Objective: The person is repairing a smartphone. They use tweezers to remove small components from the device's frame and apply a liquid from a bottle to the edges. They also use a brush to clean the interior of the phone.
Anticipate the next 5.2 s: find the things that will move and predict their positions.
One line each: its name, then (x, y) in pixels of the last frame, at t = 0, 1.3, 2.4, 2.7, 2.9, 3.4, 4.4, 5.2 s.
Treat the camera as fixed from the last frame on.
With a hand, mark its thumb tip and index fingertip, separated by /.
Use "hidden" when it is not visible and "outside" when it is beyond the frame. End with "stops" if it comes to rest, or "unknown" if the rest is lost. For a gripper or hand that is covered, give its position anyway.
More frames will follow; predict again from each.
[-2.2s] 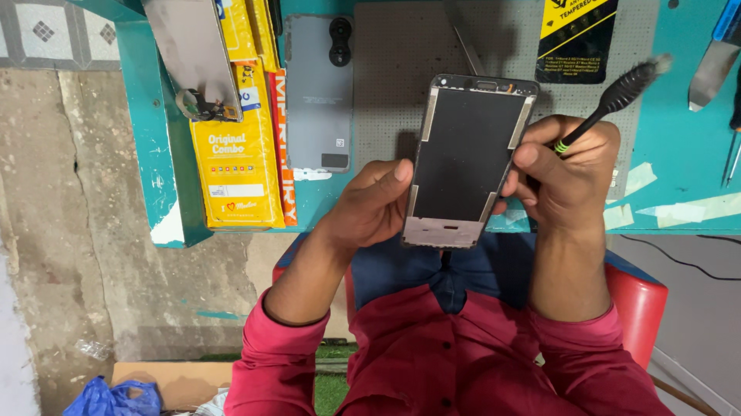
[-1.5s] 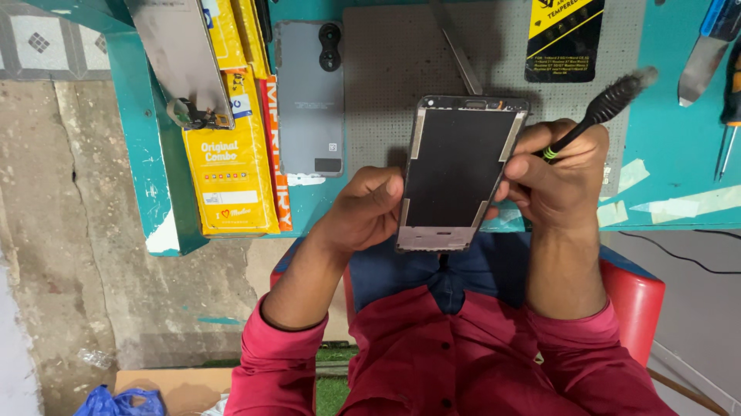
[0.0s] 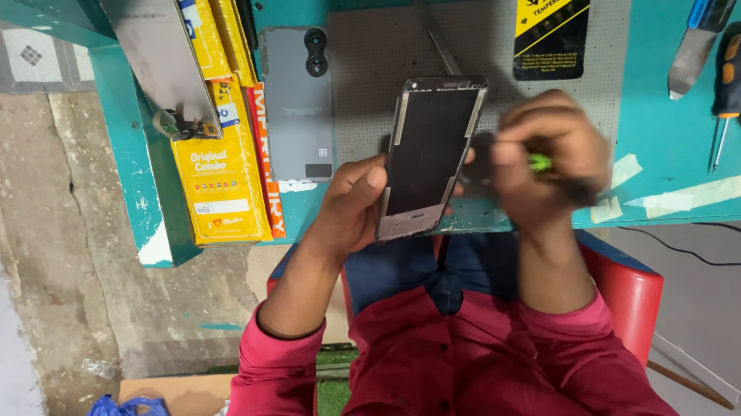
smartphone frame: (430, 158) (456, 168) (464, 158) (465, 150) (466, 146) (444, 124) (368, 132) (375, 136)
black and green toothbrush: (553, 173) (605, 159) (595, 157) (597, 152) (597, 151) (588, 142) (495, 200) (466, 185)
left hand: (376, 172)/(441, 160) (381, 169)/(443, 183) (390, 152)/(431, 175) (386, 152)/(442, 170) (384, 150)/(441, 169) (364, 147)/(434, 159) (307, 122)/(377, 112) (317, 134)/(378, 118)
right hand: (508, 127)/(521, 128) (522, 155)/(517, 147) (530, 149)/(526, 147) (538, 143)/(526, 147) (539, 137)/(530, 144) (531, 135)/(532, 101) (462, 200)/(461, 185) (449, 203)/(451, 183)

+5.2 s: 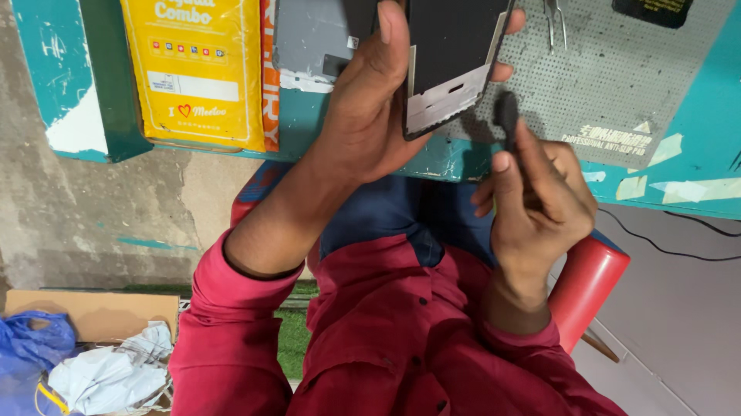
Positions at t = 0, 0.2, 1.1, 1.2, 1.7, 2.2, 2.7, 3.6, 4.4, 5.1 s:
smartphone frame: (457, 40) (463, 44) (436, 23) (440, 25) (427, 21) (427, 12) (450, 8) (429, 6) (438, 7) (444, 12)
black and green toothbrush: (509, 136) (606, 101) (610, 106) stops
metal tweezers: (556, 16) (556, 16) (577, 17) (609, 28) (596, 31) (600, 28) (592, 27) (585, 6) (592, 10) (586, 14)
left hand: (379, 18)/(464, 16) (392, 37)/(465, 8) (469, 129)/outside (469, 134)/outside (458, 124)/outside (449, 115)/outside (489, 110)/outside (459, 116)/outside (465, 112)/(439, 8) (469, 114)/(442, 3)
right hand: (504, 153)/(518, 129) (583, 111)/(623, 81) (584, 25)/(589, 22) (563, 58)/(598, 49) (529, 48)/(586, 15) (529, 43)/(559, 26) (526, 40)/(555, 26) (519, 43)/(558, 12) (525, 37)/(569, 13) (523, 44)/(567, 21)

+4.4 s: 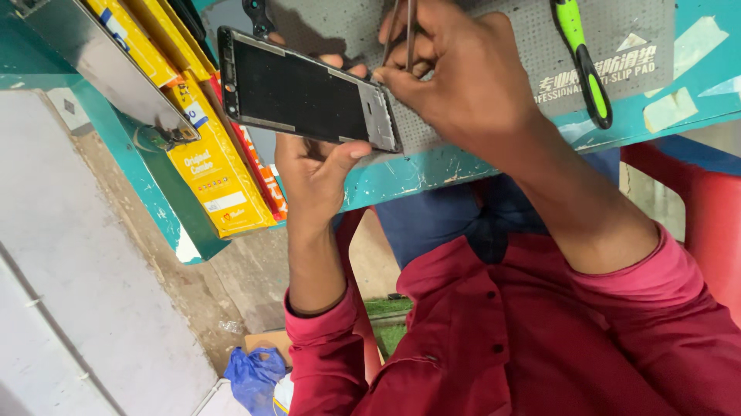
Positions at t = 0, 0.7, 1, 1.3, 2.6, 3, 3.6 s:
smartphone frame: (307, 90) (308, 93) (301, 95) (301, 92) (312, 103) (317, 103) (322, 106)
left hand: (368, 147)/(321, 81) (366, 149)/(319, 79) (352, 144)/(306, 70) (351, 144)/(311, 74) (377, 159)/(345, 110) (382, 171)/(304, 65) (385, 171)/(298, 63)
right hand: (378, 71)/(396, 37) (384, 75)/(402, 41) (384, 77)/(399, 43) (383, 74)/(396, 40) (387, 76)/(402, 53) stops

